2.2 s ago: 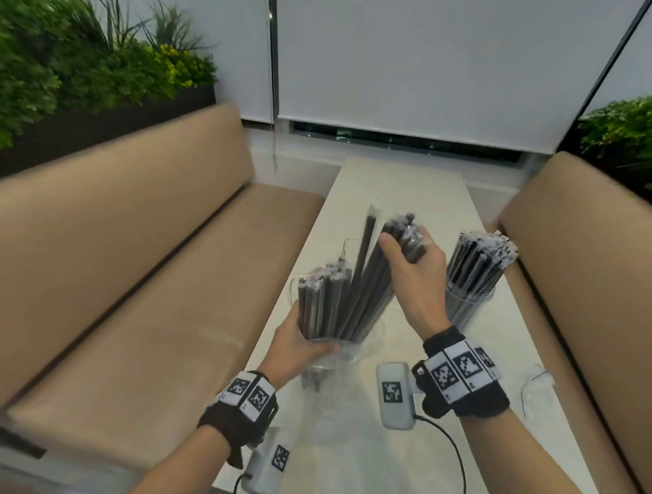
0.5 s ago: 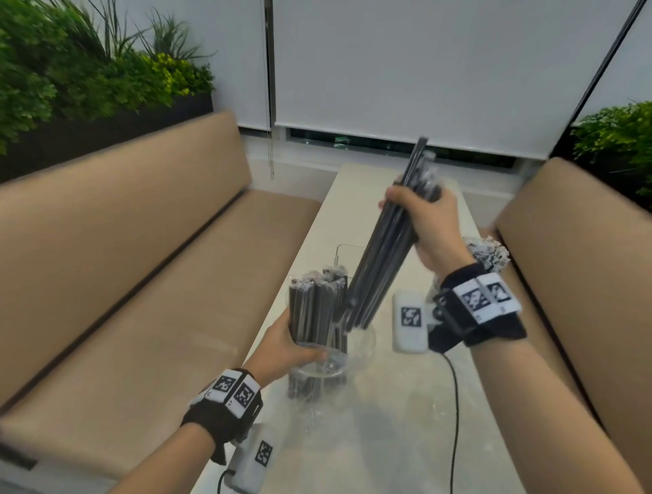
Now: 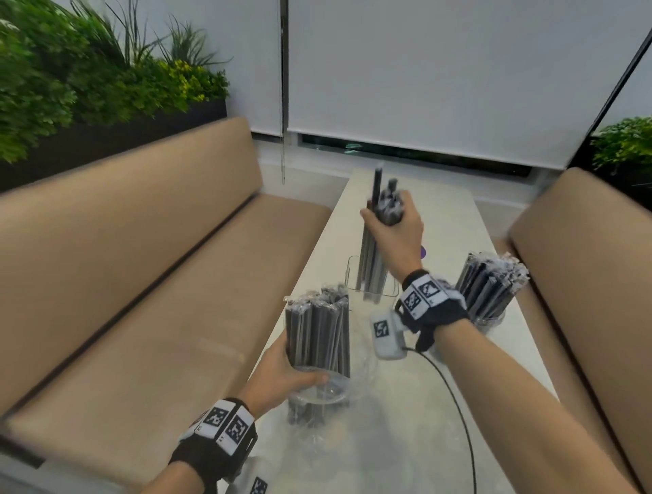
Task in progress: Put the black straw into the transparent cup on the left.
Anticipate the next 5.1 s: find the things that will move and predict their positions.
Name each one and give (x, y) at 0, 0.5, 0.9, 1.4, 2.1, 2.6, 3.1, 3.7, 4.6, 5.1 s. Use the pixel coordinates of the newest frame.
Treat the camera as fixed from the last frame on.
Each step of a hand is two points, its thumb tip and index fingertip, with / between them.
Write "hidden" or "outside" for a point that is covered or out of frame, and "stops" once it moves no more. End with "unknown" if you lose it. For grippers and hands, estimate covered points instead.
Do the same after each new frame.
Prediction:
clear plastic zip bag: (324, 387) (324, 387) (318, 382) (319, 390) (326, 401) (329, 382) (327, 391) (317, 395) (325, 395) (322, 402)
bunch of black straws: (378, 242) (375, 290) (375, 290) (375, 290) (375, 290) (375, 290) (375, 290) hidden hidden hidden
bunch of black straws: hidden hidden hidden (347, 353) (352, 356) (388, 297) (441, 206) (379, 250) (381, 284) (379, 287)
bunch of black straws: (319, 346) (318, 347) (312, 343) (307, 357) (316, 361) (316, 349) (314, 358) (305, 364) (311, 363) (315, 361)
left hand: (326, 379)/(317, 340) (323, 379)/(316, 340) (320, 374)/(303, 330) (320, 382)/(306, 338) (330, 387)/(320, 345) (331, 376)/(316, 336) (322, 386)/(312, 347) (316, 389)/(306, 348) (318, 388)/(310, 350) (326, 386)/(318, 347)
right hand: (364, 211)/(379, 202) (379, 233)/(411, 228) (378, 246)/(382, 239) (332, 317)/(333, 310) (339, 331)/(342, 309) (383, 269)/(388, 254) (454, 162)/(470, 150) (376, 225)/(386, 218) (378, 235)/(383, 242) (305, 340)/(331, 298)

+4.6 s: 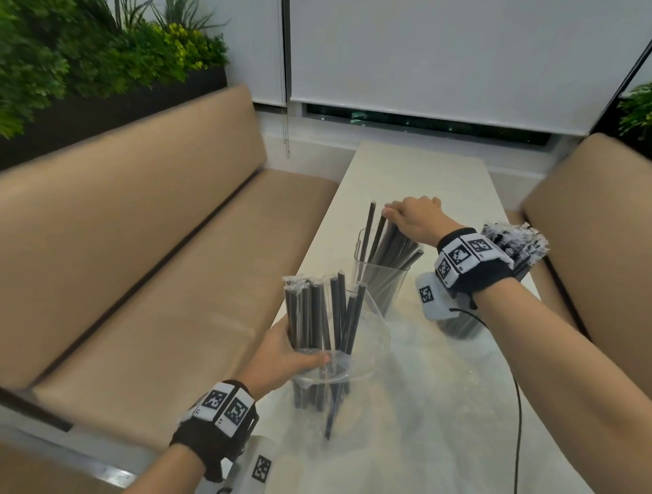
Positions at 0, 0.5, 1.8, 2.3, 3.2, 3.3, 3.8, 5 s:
clear plastic zip bag: (334, 367) (332, 373) (348, 362) (341, 357) (342, 353) (343, 350) (335, 338) (327, 358)
bunch of black straws: (320, 336) (324, 334) (420, 215) (388, 215) (370, 259) (370, 259) (370, 259) hidden
small bunch of black straws: hidden hidden (312, 342) (306, 340) (309, 340) (314, 344) (361, 293) hidden
left hand: (328, 360)/(319, 324) (335, 358)/(327, 320) (339, 358)/(333, 327) (333, 355)/(327, 325) (336, 354)/(327, 319) (341, 351)/(330, 314) (358, 353)/(345, 304) unknown
right hand: (388, 206)/(393, 214) (314, 314)/(340, 271) (426, 158)/(436, 159) (386, 171)/(394, 164) (348, 229)/(376, 185) (334, 226)/(363, 180) (359, 247)/(358, 238) unknown

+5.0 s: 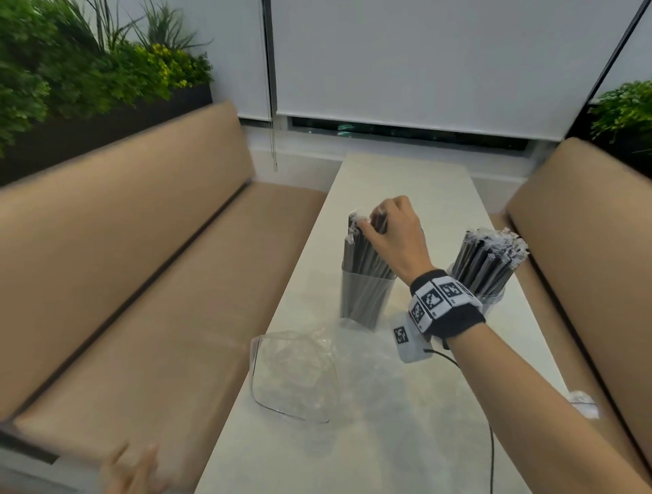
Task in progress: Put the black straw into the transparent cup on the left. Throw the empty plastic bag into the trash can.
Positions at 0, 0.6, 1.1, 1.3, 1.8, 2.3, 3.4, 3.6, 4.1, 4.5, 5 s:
clear plastic zip bag: (316, 375) (316, 375) (316, 375) (316, 375) (316, 375) (316, 375) (316, 375) (316, 375) (316, 375) (307, 393) (397, 366)
clear plastic zip bag with white label: (581, 405) (581, 405) (581, 405) (581, 405) (581, 405) (581, 405) (564, 391) (502, 372) (348, 355) (355, 369) (416, 387)

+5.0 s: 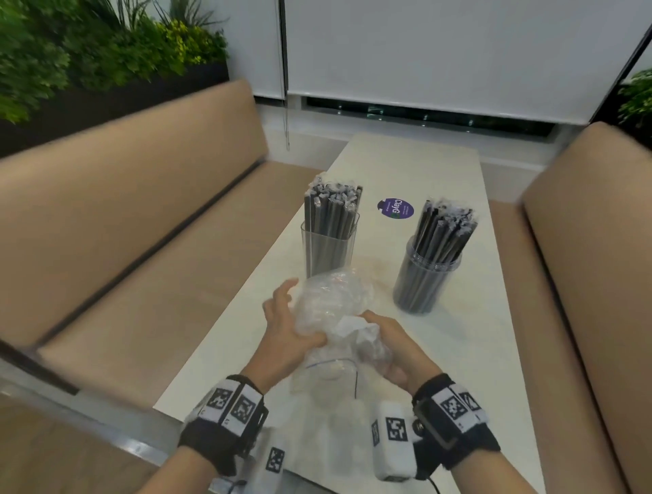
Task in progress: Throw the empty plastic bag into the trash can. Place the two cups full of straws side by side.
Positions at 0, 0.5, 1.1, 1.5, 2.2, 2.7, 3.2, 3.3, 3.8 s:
clear plastic zip bag: (328, 311) (313, 371) (106, 386) hidden hidden (225, 398) hidden hidden hidden
clear plastic zip bag with white label: (344, 331) (316, 372) (107, 388) hidden hidden (225, 398) hidden hidden hidden
square transparent cup: (328, 251) (328, 251) (328, 251) (328, 251) (328, 251) (328, 251) (328, 251) (328, 251) (351, 244)
round transparent cup of straws: (425, 277) (425, 277) (425, 277) (425, 277) (425, 277) (425, 277) (425, 277) (425, 277) (419, 230)
small bunch of black straws: (330, 229) (330, 229) (330, 229) (330, 229) (330, 229) (330, 229) (330, 229) (330, 229) (355, 211)
left hand: (329, 338)/(305, 283) (312, 379)/(302, 357) (52, 397)/(82, 363) unknown
right hand: (350, 319)/(343, 322) (327, 340)/(331, 343) (97, 400)/(112, 355) unknown

